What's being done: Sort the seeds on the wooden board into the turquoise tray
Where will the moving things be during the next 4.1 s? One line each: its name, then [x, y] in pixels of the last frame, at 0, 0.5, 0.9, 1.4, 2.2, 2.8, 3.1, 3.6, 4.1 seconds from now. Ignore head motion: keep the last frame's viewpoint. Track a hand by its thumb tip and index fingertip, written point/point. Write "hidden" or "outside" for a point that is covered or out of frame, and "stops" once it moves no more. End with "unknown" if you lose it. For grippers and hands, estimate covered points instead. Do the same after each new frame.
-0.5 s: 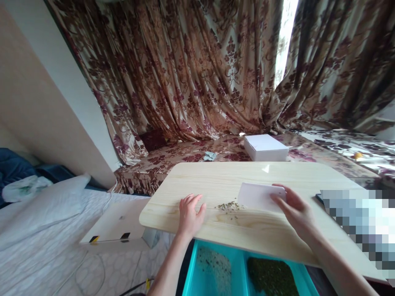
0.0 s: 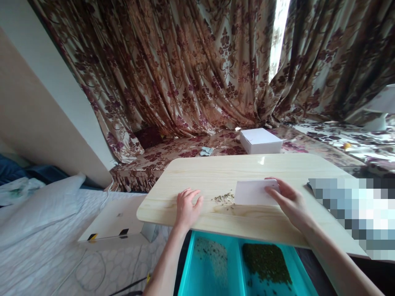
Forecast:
white paper card: [256, 192] [255, 193] [250, 191] [251, 192] [249, 191] [249, 193] [249, 195] [241, 196] [247, 206]
right hand: [265, 186]/[263, 179] [262, 184]/[260, 179] [255, 181]/[253, 177] [256, 182]/[254, 178] [256, 182]/[253, 178] [255, 182]/[252, 179] [256, 183]/[254, 180] [244, 181]/[242, 180] [245, 187]/[242, 185]

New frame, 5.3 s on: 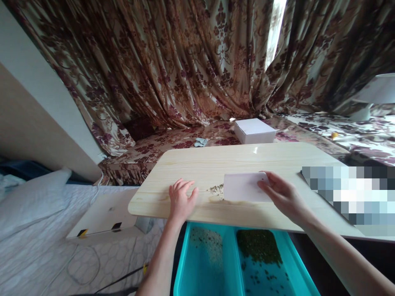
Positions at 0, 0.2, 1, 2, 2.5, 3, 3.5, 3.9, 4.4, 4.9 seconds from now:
white paper card: [246, 187] [244, 184] [243, 186] [231, 186] [239, 194] [269, 193] [254, 195] [247, 204] [231, 228] [242, 200]
right hand: [257, 181]/[254, 179] [254, 179]/[249, 177] [251, 178]/[251, 178] [232, 169]/[230, 166] [237, 171]/[234, 172] [282, 192]/[279, 187] [266, 198]/[263, 192] [259, 209]/[257, 201] [248, 236]/[245, 226] [255, 207]/[251, 201]

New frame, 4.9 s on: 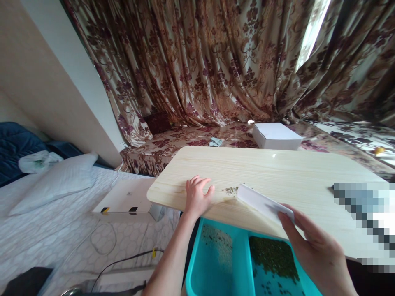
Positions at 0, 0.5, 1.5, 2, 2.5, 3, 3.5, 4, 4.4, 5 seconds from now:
white paper card: [264, 206] [251, 217] [262, 192] [270, 197] [269, 197] [265, 193] [260, 190] [258, 190] [255, 193] [257, 186]
right hand: [279, 215]/[274, 208] [268, 229]/[261, 220] [277, 195]/[269, 192] [287, 201]/[280, 197] [287, 201]/[280, 197] [281, 196]/[274, 193] [277, 192]/[271, 188] [274, 190]/[266, 187] [271, 190]/[263, 187] [272, 184]/[265, 182]

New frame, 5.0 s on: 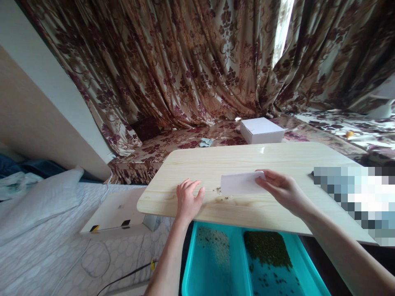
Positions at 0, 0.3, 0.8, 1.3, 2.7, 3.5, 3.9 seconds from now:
white paper card: [243, 183] [244, 187] [246, 187] [231, 193] [245, 235] [264, 196] [268, 193]
right hand: [255, 180]/[251, 178] [256, 182]/[252, 181] [257, 182]/[256, 183] [242, 185]/[239, 186] [253, 209]/[249, 208] [275, 185]/[271, 186] [282, 186]/[278, 187]

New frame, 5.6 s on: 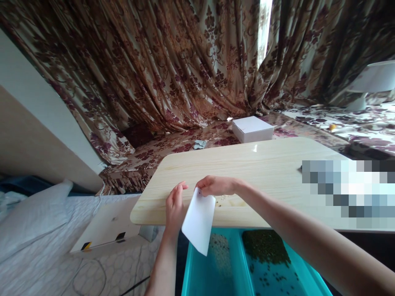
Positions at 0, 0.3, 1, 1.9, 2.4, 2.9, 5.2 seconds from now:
white paper card: [199, 220] hidden hidden hidden hidden [252, 187] [251, 197]
left hand: [180, 187]/[186, 184] [182, 184]/[187, 185] [186, 185]/[188, 184] [195, 206]/[197, 198] stops

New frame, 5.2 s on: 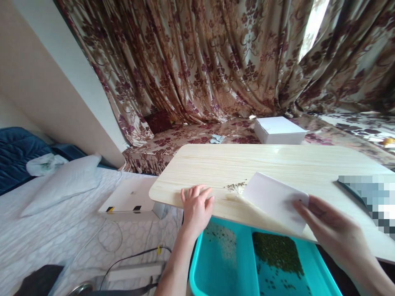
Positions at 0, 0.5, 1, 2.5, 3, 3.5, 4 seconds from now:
white paper card: [275, 201] [255, 207] [295, 194] [280, 196] [253, 200] [248, 218] [274, 244]
left hand: [210, 196]/[213, 190] [210, 196]/[213, 190] [210, 196]/[213, 190] [215, 188]/[218, 184] stops
right hand: [291, 201]/[289, 198] [272, 204]/[266, 203] [312, 198]/[309, 193] [300, 196]/[294, 195] [264, 186]/[262, 187] [254, 199]/[253, 198] [287, 220]/[283, 223]

